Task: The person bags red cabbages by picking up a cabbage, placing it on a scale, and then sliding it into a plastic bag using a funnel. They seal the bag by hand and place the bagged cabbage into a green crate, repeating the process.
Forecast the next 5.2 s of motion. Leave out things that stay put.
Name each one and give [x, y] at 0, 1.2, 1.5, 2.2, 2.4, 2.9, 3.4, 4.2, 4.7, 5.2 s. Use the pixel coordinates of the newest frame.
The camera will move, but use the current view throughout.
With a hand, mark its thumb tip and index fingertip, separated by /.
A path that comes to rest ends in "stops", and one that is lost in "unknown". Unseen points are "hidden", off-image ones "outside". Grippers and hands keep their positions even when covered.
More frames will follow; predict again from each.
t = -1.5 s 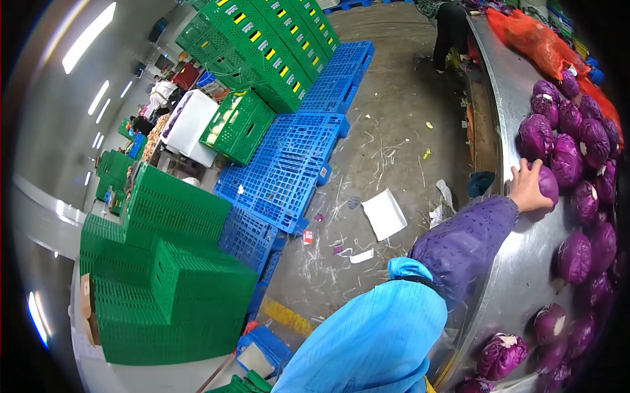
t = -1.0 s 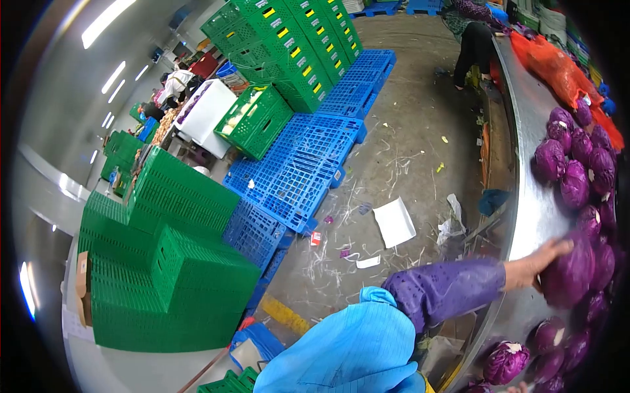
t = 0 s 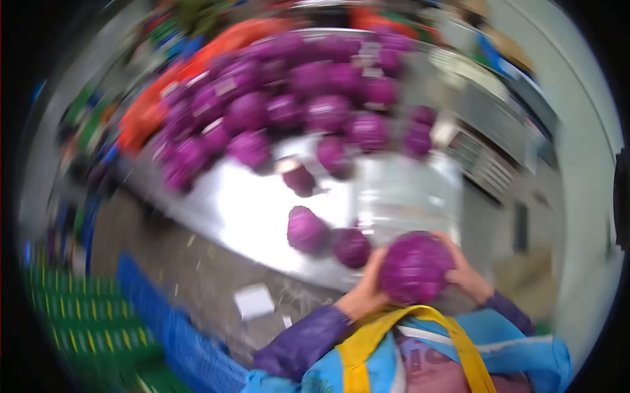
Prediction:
red cabbage: [416, 267] [520, 307] [515, 253] [499, 273] [499, 273] [500, 262] [511, 291] [508, 304] [500, 319] [512, 307]
yellowish plastic funnel sheet: [522, 283] [522, 283] [522, 283] [499, 259] [508, 270] [507, 264] [507, 289] [502, 294] [502, 295] [511, 289]
clear plastic bag: hidden hidden hidden hidden hidden hidden hidden [423, 219] [480, 217] [517, 221]
left hand: [386, 245]/[409, 247] [474, 208]/[482, 209] [451, 203]/[458, 200] [441, 242]/[442, 244] [470, 237]/[468, 243] [485, 238]/[474, 233] [503, 295]/[474, 275] [408, 244]/[411, 240] [479, 241]/[486, 237] [509, 254]/[510, 250]
right hand: [445, 278]/[434, 232] [531, 321]/[528, 303] [517, 266]/[527, 253] [505, 278]/[520, 280] [511, 280]/[516, 283] [510, 256]/[512, 246] [501, 304]/[524, 270] [488, 328]/[522, 292] [476, 345]/[515, 315] [492, 327]/[518, 296]

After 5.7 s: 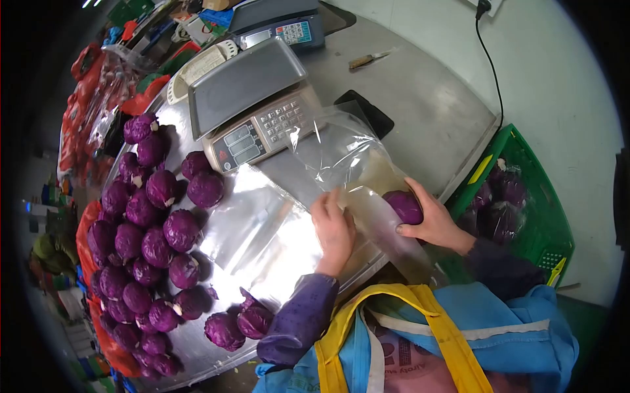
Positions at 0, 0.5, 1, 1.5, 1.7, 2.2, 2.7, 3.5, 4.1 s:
red cabbage: [401, 210] [363, 217] [347, 229] [348, 177] [346, 166] [342, 144] [339, 172] [342, 169] [345, 179]
yellowish plastic funnel sheet: [386, 211] [363, 220] [356, 218] [373, 159] [373, 150] [518, 64] [432, 91] stops
clear plastic bag: [340, 157] [328, 166] [347, 208] [326, 193] [344, 186] [354, 166] [338, 202] [351, 199] [338, 182]
left hand: [347, 209]/[347, 186] [325, 218]/[316, 204] [346, 282]/[343, 274] [293, 188]/[315, 197] [336, 185]/[349, 199] [344, 180]/[350, 188] [338, 273]/[350, 273] [321, 285]/[326, 267] [318, 222]/[328, 219]
right hand: [400, 230]/[409, 178] [388, 176]/[386, 165] [407, 249]/[408, 248] [438, 150]/[435, 143] [410, 201]/[410, 183] [533, 73]/[537, 55] [356, 219]/[345, 192] [464, 310]/[461, 305] [388, 205]/[392, 205]

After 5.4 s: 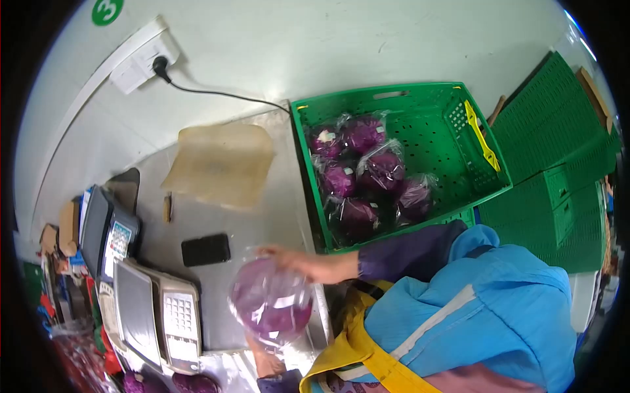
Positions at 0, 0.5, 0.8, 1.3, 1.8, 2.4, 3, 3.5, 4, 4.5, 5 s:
red cabbage: [273, 298] [424, 117] [402, 123] [400, 126] [400, 126] hidden hidden hidden hidden hidden hidden
red cabbage: outside outside outside outside outside outside outside outside outside outside [256, 328]
yellowish plastic funnel sheet: [220, 165] [220, 165] [220, 165] [220, 165] [220, 165] [220, 165] [183, 296] [258, 329] [261, 334] [244, 371] [244, 371]
clear plastic bag: [272, 298] [424, 115] [399, 121] [399, 124] [399, 124] hidden hidden hidden hidden hidden hidden
left hand: [246, 314]/[260, 306] [297, 265]/[298, 257] [302, 254]/[303, 250] [315, 234]/[314, 232] [335, 245]/[319, 233] [290, 327]/[284, 317] outside outside outside outside [257, 378]/[237, 391]
right hand: [274, 271]/[259, 253] [443, 110]/[421, 110] [419, 121]/[413, 131] [422, 177]/[417, 183] [416, 206]/[416, 185] [254, 208]/[235, 176] [272, 271]/[257, 276] [303, 301]/[275, 305] [286, 307]/[262, 305] outside [254, 337]/[233, 312]

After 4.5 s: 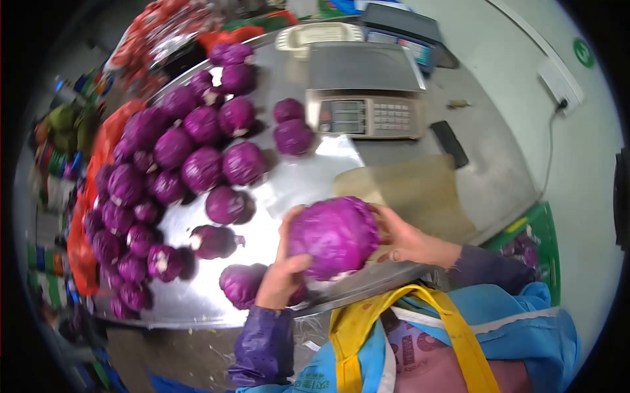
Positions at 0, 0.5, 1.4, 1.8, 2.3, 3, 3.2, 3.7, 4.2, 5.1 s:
red cabbage: [333, 237] [422, 196] [434, 200] [461, 220] [466, 231] [474, 247] [475, 243] [475, 236] [476, 237] [476, 220]
yellowish plastic funnel sheet: [408, 196] [408, 196] [428, 199] [449, 222] [449, 228] [451, 229] [453, 227] [453, 226] [451, 224] [453, 220]
clear plastic bag: [310, 177] [310, 177] [310, 177] [310, 177] [310, 177] [369, 193] [405, 182] [407, 172] [411, 168] [408, 165]
left hand: [311, 259]/[301, 208] [349, 205]/[321, 182] [418, 206]/[385, 194] [458, 241]/[439, 230] [348, 263]/[354, 242] [388, 202]/[392, 197] [411, 198]/[411, 193] [432, 189]/[434, 184] [435, 184]/[439, 176] [399, 208]/[386, 187]
right hand: [382, 259]/[368, 205] [428, 204]/[434, 180] [430, 206]/[439, 175] [460, 245]/[467, 194] [460, 256]/[476, 209] [461, 279]/[484, 235] [461, 276]/[483, 232] [462, 260]/[472, 227] [462, 261]/[470, 227] [465, 239]/[476, 210]

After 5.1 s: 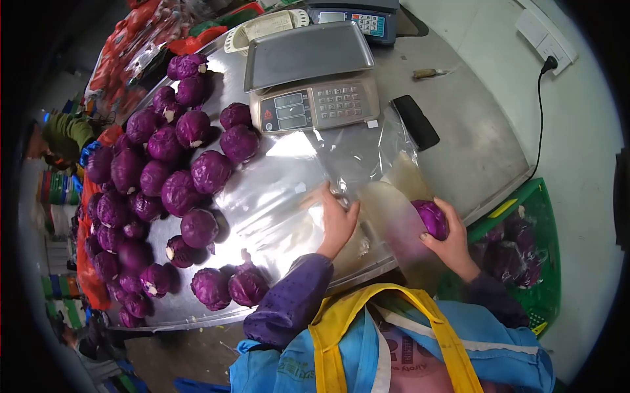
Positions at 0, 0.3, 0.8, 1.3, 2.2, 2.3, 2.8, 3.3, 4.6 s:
red cabbage: [426, 220] [412, 200] [383, 213] [379, 222] [401, 207] [404, 205] [396, 157] [363, 167] [359, 168]
yellowish plastic funnel sheet: [402, 218] [395, 206] [385, 220] [382, 225] [414, 161] [471, 123] [483, 115] stops
clear plastic bag: [364, 152] [355, 162] [358, 174] [376, 206] [412, 200] [405, 202] [393, 186] [362, 184] [363, 190]
left hand: [350, 203]/[334, 182] [367, 208]/[372, 207] [346, 212]/[348, 206] [349, 255]/[348, 255] [396, 170]/[402, 185] [389, 150]/[398, 164] [382, 232]/[389, 237] [356, 241]/[370, 241] [342, 210]/[342, 211]
right hand: [424, 236]/[437, 201] [411, 213]/[427, 182] [398, 178]/[399, 175] [420, 247]/[419, 242] [480, 208]/[488, 199] [572, 176]/[578, 164] [479, 151]/[492, 122] [380, 220]/[381, 207] [361, 162]/[352, 151]

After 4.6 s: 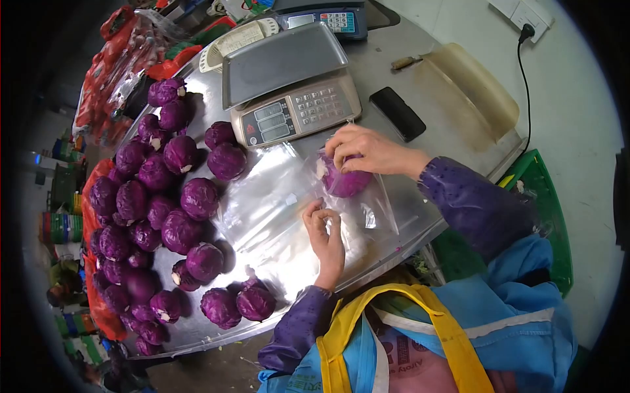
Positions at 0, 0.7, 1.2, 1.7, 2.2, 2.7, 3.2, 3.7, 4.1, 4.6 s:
red cabbage: [344, 171] [374, 185] [381, 209] [383, 204] [432, 205] [547, 273] [519, 269] hidden hidden hidden
yellowish plastic funnel sheet: [469, 94] [469, 94] [469, 94] [469, 94] [469, 94] [469, 94] [469, 94] [469, 94] [469, 94] [371, 107]
clear plastic bag: [352, 192] [368, 175] [380, 207] [384, 204] [426, 202] [544, 273] [518, 266] hidden hidden hidden
left hand: [335, 215]/[335, 215] [298, 186]/[313, 193] [340, 233]/[349, 234] [369, 214]/[371, 192] [381, 185]/[378, 170] [505, 223]/[497, 216] [483, 220]/[476, 218] [444, 225]/[445, 222] [355, 245]/[357, 236] [211, 317]/[195, 320]
right hand: [345, 164]/[334, 155] [425, 159]/[423, 165] [415, 193]/[422, 202] [407, 199]/[405, 207] [446, 195]/[431, 176] [559, 285]/[553, 270] [529, 278]/[522, 273] [549, 224]/[545, 222] [479, 132]/[485, 108] [433, 179]/[427, 164]

